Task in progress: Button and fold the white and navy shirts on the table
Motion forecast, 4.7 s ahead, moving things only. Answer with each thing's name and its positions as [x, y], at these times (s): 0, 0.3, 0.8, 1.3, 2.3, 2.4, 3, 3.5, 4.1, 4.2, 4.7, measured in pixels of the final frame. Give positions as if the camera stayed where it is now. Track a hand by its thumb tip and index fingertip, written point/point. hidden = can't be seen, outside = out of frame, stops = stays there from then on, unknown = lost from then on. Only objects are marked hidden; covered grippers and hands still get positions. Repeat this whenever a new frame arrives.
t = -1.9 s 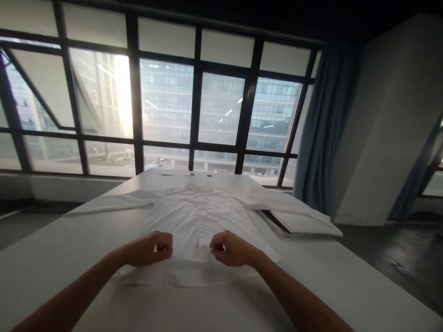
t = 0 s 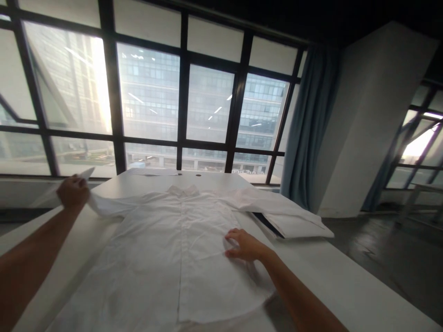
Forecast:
white button-up shirt: hidden [182, 260] [185, 258] [183, 265] [196, 231] [194, 232] [186, 240] [186, 240] [191, 251] [191, 250] [184, 253]
right hand: [227, 257]/[225, 240] [230, 233]/[226, 220] [229, 221]/[226, 233] [242, 287]/[242, 271] [230, 269]/[230, 265] [230, 269]/[230, 264] [210, 253]/[205, 236] [203, 256]/[202, 234] [289, 210]/[296, 211] [290, 208]/[294, 207] [225, 178]/[224, 175]

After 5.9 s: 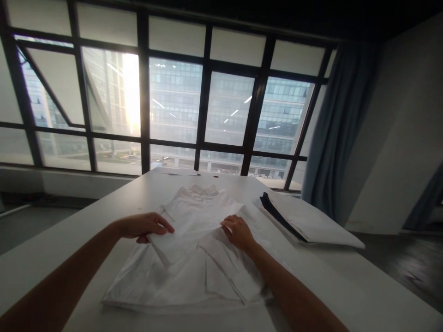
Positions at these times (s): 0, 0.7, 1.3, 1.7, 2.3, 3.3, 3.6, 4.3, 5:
white button-up shirt: [199, 244] [204, 245] [204, 245] [204, 245] [204, 245] [204, 245] [204, 245] [204, 245] [206, 228]
left hand: [168, 233]/[172, 235] [195, 271]/[207, 249] [198, 270]/[209, 254] [184, 214]/[182, 209] [189, 195]/[187, 192] [183, 212]/[179, 204] [186, 203]/[182, 197] [179, 213]/[176, 206] unknown
right hand: [223, 226]/[220, 226] [217, 240]/[218, 227] [221, 244]/[221, 231] [227, 216]/[231, 211] [220, 196]/[222, 193] [231, 214]/[234, 208] [230, 206]/[232, 202] [243, 218]/[245, 213] [259, 236]/[265, 234]

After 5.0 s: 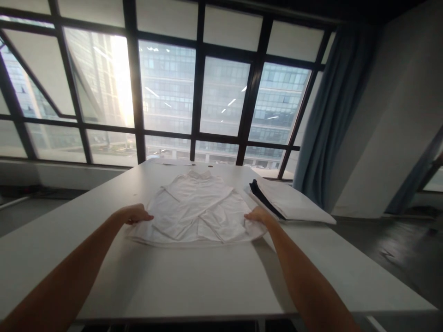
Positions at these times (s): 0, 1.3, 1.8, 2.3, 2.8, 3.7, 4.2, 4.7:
white button-up shirt: [199, 212] [209, 214] [202, 213] [208, 249] stops
right hand: [245, 216]/[251, 215] [242, 211]/[239, 209] [205, 223]/[200, 218] [205, 225]/[205, 211] [209, 236]/[205, 220] [210, 226]/[207, 217] [211, 218]/[210, 207] [209, 195]/[212, 191]

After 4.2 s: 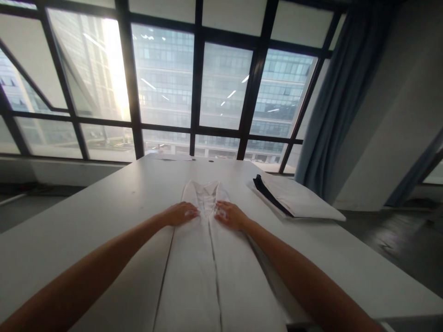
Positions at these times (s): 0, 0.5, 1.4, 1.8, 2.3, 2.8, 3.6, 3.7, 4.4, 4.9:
white button-up shirt: [210, 254] [210, 254] [210, 254] [210, 254] [210, 254] [211, 210] [214, 206] [212, 187] [203, 211] [206, 211]
left hand: [197, 215]/[198, 210] [198, 192]/[196, 186] [203, 213]/[201, 202] [206, 211]/[206, 203] [209, 213]/[208, 204] [186, 213]/[193, 210] [179, 196]/[182, 202] [179, 181]/[182, 190] [189, 178]/[186, 176] [193, 184]/[190, 181]
right hand: [215, 216]/[213, 204] [211, 191]/[214, 187] [214, 206]/[219, 199] [212, 205]/[215, 199] [213, 206]/[216, 200] [242, 211]/[234, 203] [252, 208]/[247, 212] [248, 191]/[244, 197] [221, 188]/[223, 189] [219, 189]/[224, 183]

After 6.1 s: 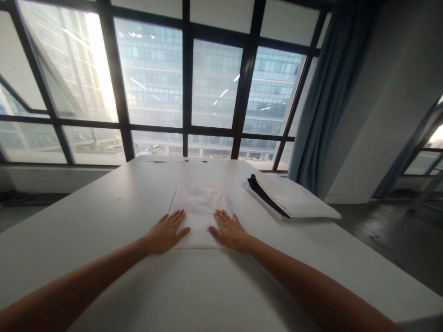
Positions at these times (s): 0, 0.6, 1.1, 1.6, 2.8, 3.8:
white button-up shirt: [199, 219] [199, 219] [199, 219] [206, 217] [295, 192] [297, 196]
left hand: [190, 228]/[188, 215] [194, 198]/[190, 191] [195, 193]/[192, 187] [178, 198]/[179, 197] [179, 205]/[179, 201] [192, 213]/[189, 204]
right hand: [208, 226]/[214, 213] [204, 195]/[209, 190] [213, 192]/[218, 187] [225, 204]/[230, 202] [271, 181]/[275, 180] [199, 211]/[204, 203]

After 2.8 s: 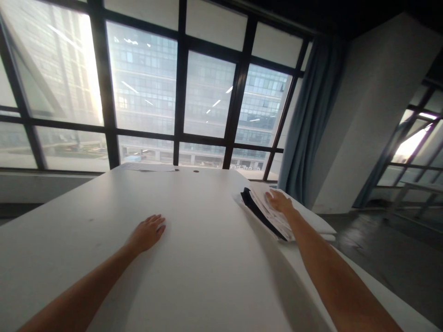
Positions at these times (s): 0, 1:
left hand: [163, 225]/[164, 219] [178, 234]/[175, 223]
right hand: [264, 196]/[268, 194] [187, 231]/[193, 220]

